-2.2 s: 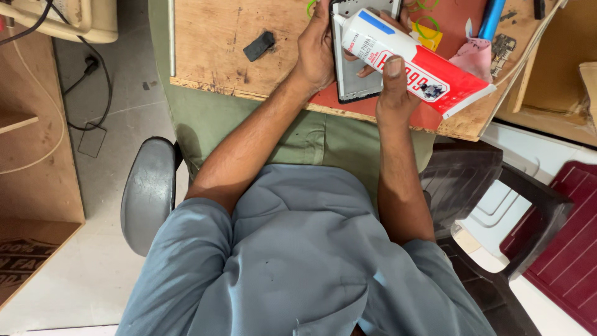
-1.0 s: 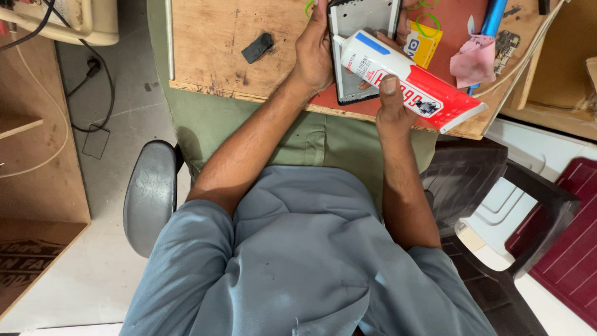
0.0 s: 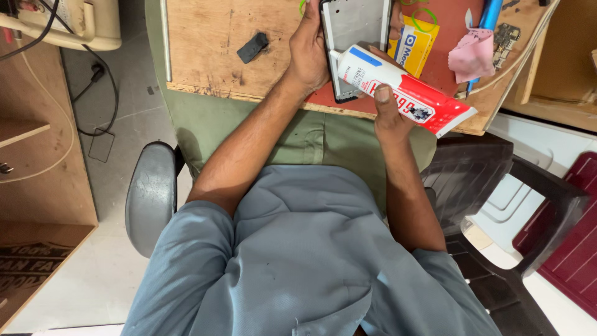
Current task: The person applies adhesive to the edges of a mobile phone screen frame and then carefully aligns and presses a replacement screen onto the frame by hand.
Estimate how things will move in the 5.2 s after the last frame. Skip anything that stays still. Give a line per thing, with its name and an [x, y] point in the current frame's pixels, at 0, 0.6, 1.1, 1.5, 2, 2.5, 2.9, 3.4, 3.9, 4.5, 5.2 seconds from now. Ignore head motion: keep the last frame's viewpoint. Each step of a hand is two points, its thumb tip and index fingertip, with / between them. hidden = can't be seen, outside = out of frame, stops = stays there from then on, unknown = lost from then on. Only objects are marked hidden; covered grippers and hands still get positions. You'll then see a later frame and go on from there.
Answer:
red and white adhesive tube: [401, 91] [400, 98] [398, 106] [397, 112] [396, 116] [395, 123] [394, 127] [395, 129] [397, 130] [395, 129] [402, 130]
left hand: outside [305, 1]/[354, 1] [305, 3]/[353, 2] [305, 4]/[351, 2] outside/[377, 0] outside/[375, 2] outside/[375, 4] outside/[377, 8] [317, 11]/[344, 18] [318, 8]/[354, 11] [319, 4]/[375, 13]
right hand: [382, 87]/[379, 57] [380, 95]/[374, 67] [377, 103]/[371, 78] [377, 107]/[370, 81] [378, 110]/[371, 88] [376, 118]/[371, 97] [376, 122]/[370, 100] [375, 126]/[372, 106] [376, 127]/[378, 105] [375, 127]/[373, 103] [383, 128]/[381, 105]

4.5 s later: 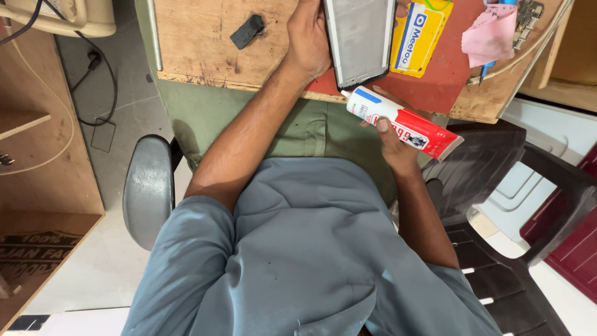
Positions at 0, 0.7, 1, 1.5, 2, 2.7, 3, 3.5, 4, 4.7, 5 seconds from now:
red and white adhesive tube: [401, 121] [409, 123] [409, 123] [411, 123] [414, 122] [412, 121] [414, 121] [416, 121] [420, 119] [426, 119] [428, 119]
right hand: [380, 120]/[379, 93] [388, 120]/[387, 95] [388, 119]/[387, 96] [390, 117]/[388, 93] [392, 117]/[389, 94] [394, 116]/[391, 94] [395, 117]/[393, 92] [398, 115]/[397, 91] [400, 112]/[400, 89] [405, 110]/[403, 87] [409, 110]/[407, 86]

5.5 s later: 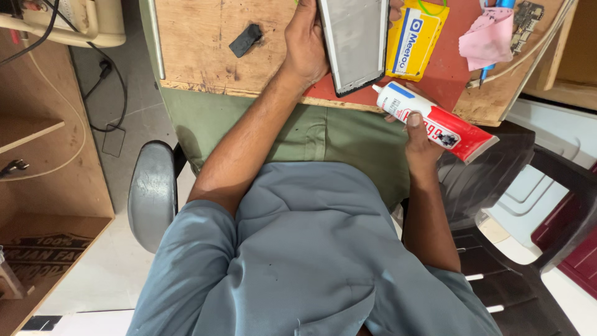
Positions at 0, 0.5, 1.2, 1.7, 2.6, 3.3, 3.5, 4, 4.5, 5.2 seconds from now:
red and white adhesive tube: [432, 119] [435, 120] [437, 120] [443, 119] [443, 117] [452, 40] [447, 42] [435, 48] [432, 45] [431, 45]
right hand: [412, 112]/[411, 87] [414, 112]/[413, 86] [418, 109]/[418, 89] [424, 107]/[423, 84] [423, 108]/[429, 82] [434, 35]/outside [428, 40]/outside [411, 43]/[429, 14] [404, 28]/outside [402, 25]/outside

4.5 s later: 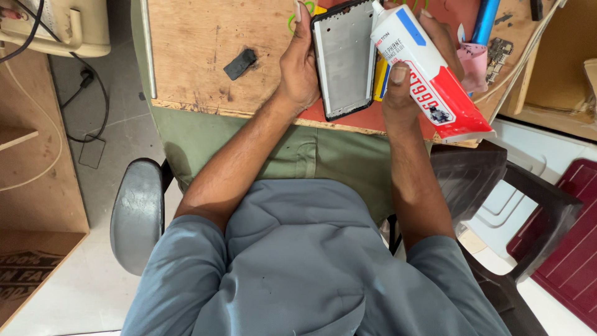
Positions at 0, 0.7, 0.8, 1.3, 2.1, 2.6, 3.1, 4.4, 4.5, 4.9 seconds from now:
black and silver phone frame: [346, 60] [345, 59] [346, 59] [346, 58] [348, 59] [353, 59] [358, 62] [364, 66] stops
left hand: [296, 16]/[351, 15] [294, 14]/[354, 18] [294, 15]/[352, 15] [294, 14]/[352, 14] [297, 19]/[353, 15] [304, 24]/[356, 19] [318, 35]/[355, 10] [335, 52]/[383, 18] stops
right hand: [399, 59]/[407, 26] [398, 56]/[397, 29] [397, 60]/[403, 25] [401, 61]/[419, 22] [407, 62]/[405, 38] [405, 61]/[429, 18] [408, 60]/[419, 29] [402, 63]/[429, 30] stops

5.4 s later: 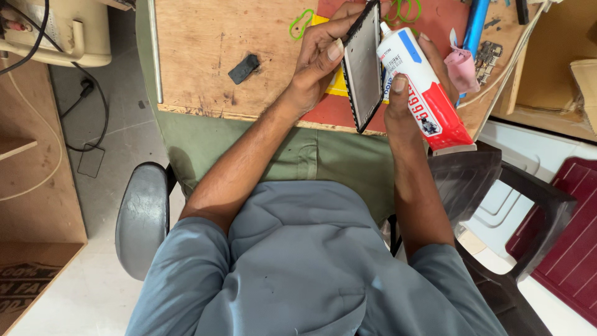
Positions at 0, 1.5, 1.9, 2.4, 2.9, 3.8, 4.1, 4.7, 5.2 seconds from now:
red and white adhesive tube: [419, 91] [415, 107] [414, 112] [414, 118] [414, 123] [414, 132] [414, 132] [442, 99] [466, 118]
black and silver phone frame: [363, 67] [362, 65] [363, 66] [366, 67] [367, 66] [368, 67] [369, 67] [363, 67] [366, 82]
left hand: [339, 56]/[379, 21] [337, 53]/[371, 21] [336, 52]/[375, 23] [343, 53]/[376, 21] [346, 52]/[376, 21] [352, 52]/[375, 21] [353, 53]/[376, 18] [334, 50]/[369, 13] [338, 122]/[339, 38]
right hand: [392, 75]/[419, 40] [392, 94]/[420, 58] [391, 98]/[419, 65] [388, 108]/[415, 75] [390, 110]/[415, 79] [388, 117]/[413, 89] [389, 119]/[413, 91] [435, 103]/[435, 60] [467, 120]/[454, 82]

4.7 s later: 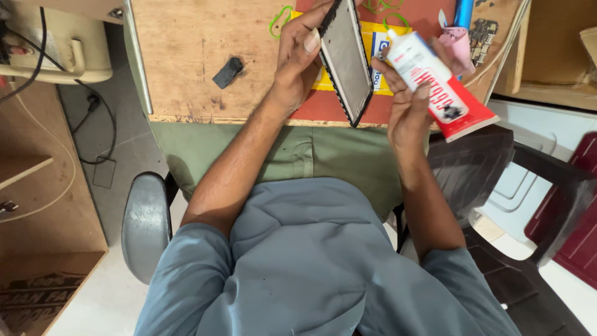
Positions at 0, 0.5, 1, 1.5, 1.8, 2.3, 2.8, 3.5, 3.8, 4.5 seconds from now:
red and white adhesive tube: [435, 86] [463, 104] [404, 120] [392, 116] [388, 117] [390, 117] [391, 116] [395, 115] [394, 116] [397, 112]
black and silver phone frame: [346, 60] [345, 76] [308, 122] [302, 126] stops
left hand: [312, 45]/[349, 4] [317, 118]/[316, 33] [289, 180]/[257, 121] [283, 186]/[253, 129] [284, 188]/[253, 132] stops
right hand: [427, 91]/[426, 46] [463, 106]/[449, 67] [372, 114]/[383, 95] [352, 113]/[358, 88] [348, 114]/[355, 89] [352, 116]/[359, 90] [353, 112]/[360, 87] [356, 109]/[365, 87] [355, 112]/[365, 88] [360, 101]/[367, 83]

